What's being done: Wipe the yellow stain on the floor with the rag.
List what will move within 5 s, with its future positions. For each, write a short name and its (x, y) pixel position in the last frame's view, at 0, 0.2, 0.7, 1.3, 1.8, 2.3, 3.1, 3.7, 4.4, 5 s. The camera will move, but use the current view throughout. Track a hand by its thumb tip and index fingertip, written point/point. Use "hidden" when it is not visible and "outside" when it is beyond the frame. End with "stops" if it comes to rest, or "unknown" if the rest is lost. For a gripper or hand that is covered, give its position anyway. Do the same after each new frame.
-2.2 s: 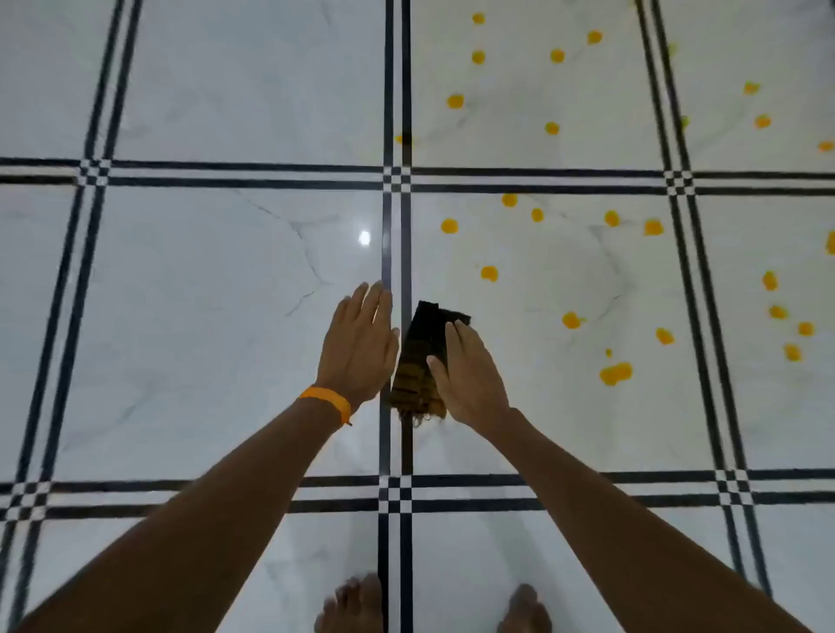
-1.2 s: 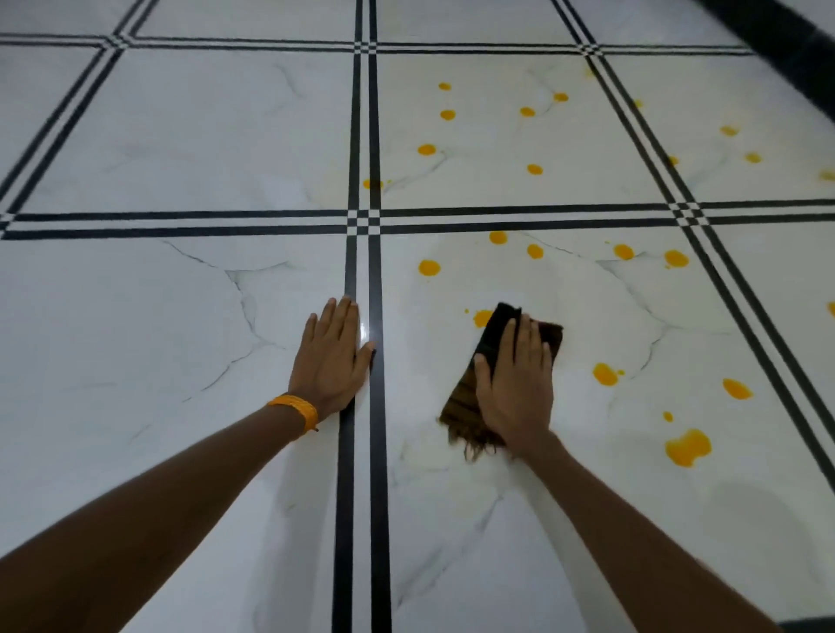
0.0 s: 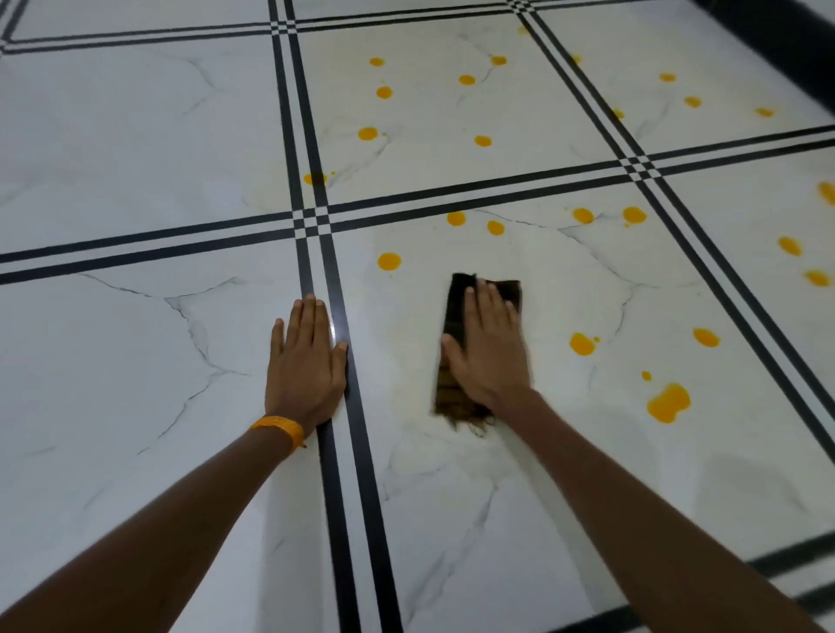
brown and black striped rag: (476, 347) (476, 440) (667, 456) (582, 374) (624, 451) (699, 430) (733, 365) (692, 417) (768, 387) (767, 388)
left hand: (340, 341)/(317, 304) (342, 341)/(317, 304) (493, 340)/(477, 296) (500, 330)/(490, 287) (498, 329)/(491, 287) (536, 326)/(527, 283) (541, 324)/(537, 282) (610, 324)/(601, 284) (613, 325)/(604, 285) (650, 317)/(631, 310)
right hand: (448, 330)/(475, 290) (446, 431)/(448, 372) (634, 429)/(659, 381) (556, 350)/(589, 314) (591, 436)/(605, 378) (671, 397)/(712, 366) (718, 334)/(760, 328) (667, 400)/(680, 349) (734, 363)/(756, 326) (759, 338)/(762, 302)

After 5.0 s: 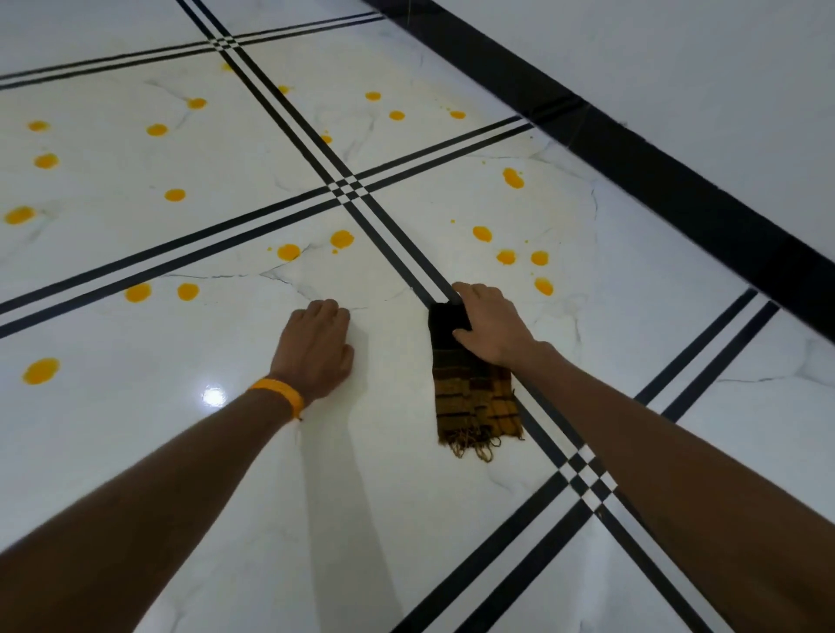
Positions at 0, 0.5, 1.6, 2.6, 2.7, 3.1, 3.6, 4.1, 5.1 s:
brown and black striped rag: (474, 373) (483, 290) (529, 261) (485, 283) (515, 251) (543, 290) (567, 283) (560, 247) (504, 302)
left hand: (343, 345)/(333, 340) (369, 334)/(352, 311) (408, 289)/(393, 256) stops
right hand: (457, 329)/(456, 293) (500, 257)/(494, 252) (505, 244)/(524, 235) (466, 286)/(453, 257) (493, 243)/(492, 223) (518, 288)/(512, 260) (545, 273)/(549, 250) (538, 232)/(551, 221) (478, 301)/(471, 272)

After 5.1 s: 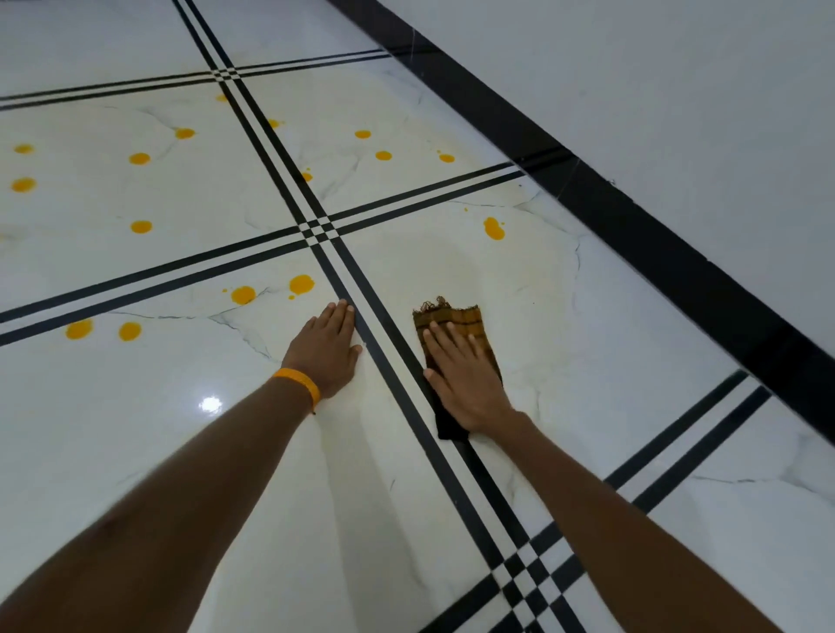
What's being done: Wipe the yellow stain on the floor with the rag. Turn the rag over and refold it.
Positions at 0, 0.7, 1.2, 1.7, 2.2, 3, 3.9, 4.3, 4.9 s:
brown and black striped rag: (459, 368) (462, 354) (417, 326) (417, 333) (407, 321) (398, 295) (404, 342) (398, 315) (409, 310)
left hand: (357, 343)/(347, 303) (401, 284)/(398, 334) (410, 271)/(426, 291) (425, 267)/(428, 280) (398, 259)/(408, 264) (392, 234)/(359, 239) (409, 223)/(425, 230) (378, 282)/(376, 268) (383, 291)/(392, 277)
right hand: (429, 367)/(429, 331) (450, 317)/(454, 307) (455, 338)/(443, 332) (458, 272)/(457, 265) (451, 278)/(457, 273) (423, 238)/(436, 256) (450, 270)/(370, 343) (427, 283)/(412, 266) (449, 253)/(424, 242)

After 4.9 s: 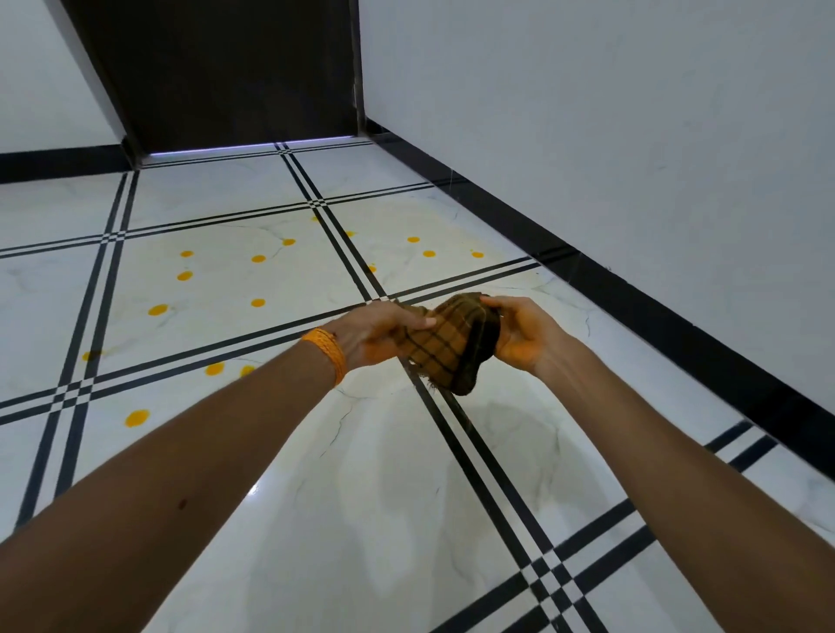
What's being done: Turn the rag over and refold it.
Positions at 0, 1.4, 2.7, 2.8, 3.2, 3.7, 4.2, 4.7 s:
brown and black striped rag: (451, 339) (446, 278) (446, 333) (442, 333) (438, 331) (428, 328) (433, 319) (435, 318)
left hand: (436, 323)/(440, 319) (383, 248)/(405, 240) (378, 287)/(405, 299) (376, 270)/(402, 298) (389, 294)/(403, 277) (395, 308)/(391, 310) (417, 332)/(426, 304) (444, 305)/(437, 282)
right hand: (476, 303)/(461, 298) (495, 253)/(500, 237) (500, 274)/(469, 298) (511, 281)/(481, 298) (471, 316)/(480, 283) (470, 314)/(459, 301) (423, 290)/(416, 283) (438, 249)/(448, 258)

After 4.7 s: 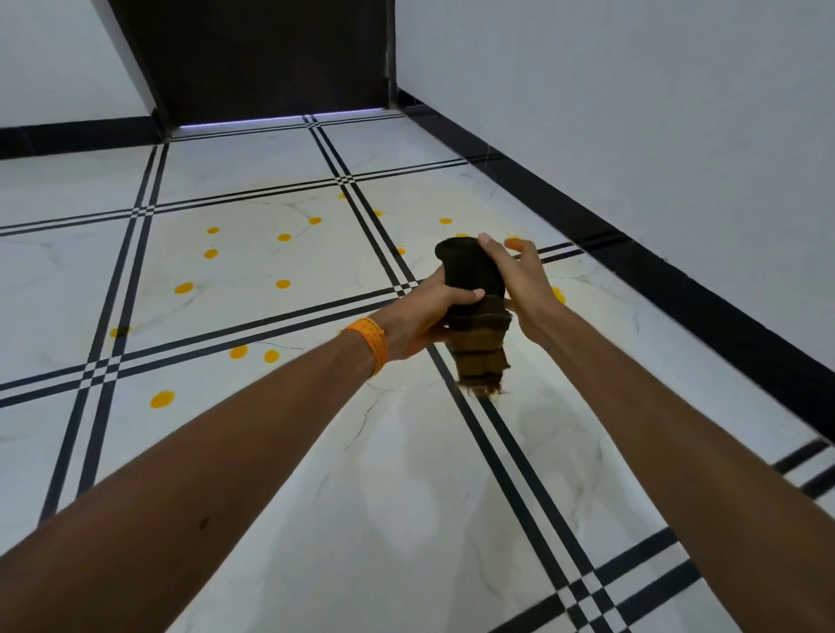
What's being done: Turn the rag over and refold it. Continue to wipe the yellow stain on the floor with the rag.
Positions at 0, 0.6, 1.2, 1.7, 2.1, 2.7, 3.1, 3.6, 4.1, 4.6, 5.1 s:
brown and black striped rag: (475, 313) (423, 246) hidden hidden hidden (23, 334) (114, 375) (190, 339) (154, 345) (147, 348) (134, 335)
left hand: (488, 300)/(479, 273) (422, 224)/(419, 207) unknown
right hand: (482, 236)/(491, 246) (437, 203)/(429, 202) unknown

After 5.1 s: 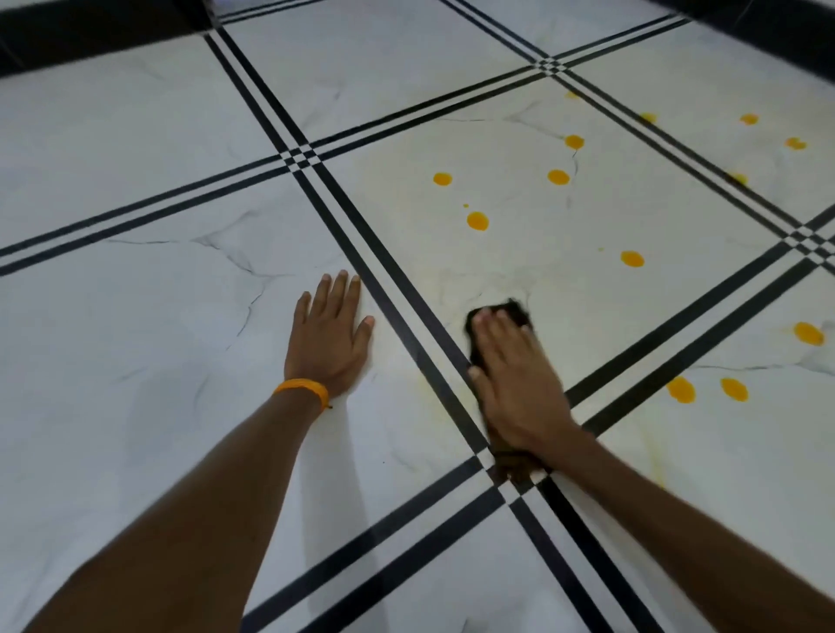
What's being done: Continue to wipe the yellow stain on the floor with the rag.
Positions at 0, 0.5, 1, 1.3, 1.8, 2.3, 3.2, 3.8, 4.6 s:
brown and black striped rag: (509, 389) (544, 341) (605, 410) (746, 443) (724, 360) (667, 333) (750, 336) (769, 316) (779, 319)
left hand: (365, 318)/(352, 279) (363, 316)/(351, 278) (462, 353)/(451, 314) (523, 348)/(502, 304) (521, 346)/(501, 301) (525, 344)/(499, 302) (587, 283)/(557, 250) (588, 269)/(566, 230) (588, 259)/(559, 225)
right hand: (475, 366)/(484, 318) (515, 310)/(536, 278) (574, 380)/(597, 337) (714, 404)/(733, 364) (710, 323)/(729, 300) (646, 311)/(655, 278) (737, 305)/(746, 279) (743, 293)/(744, 259) (748, 291)/(750, 258)

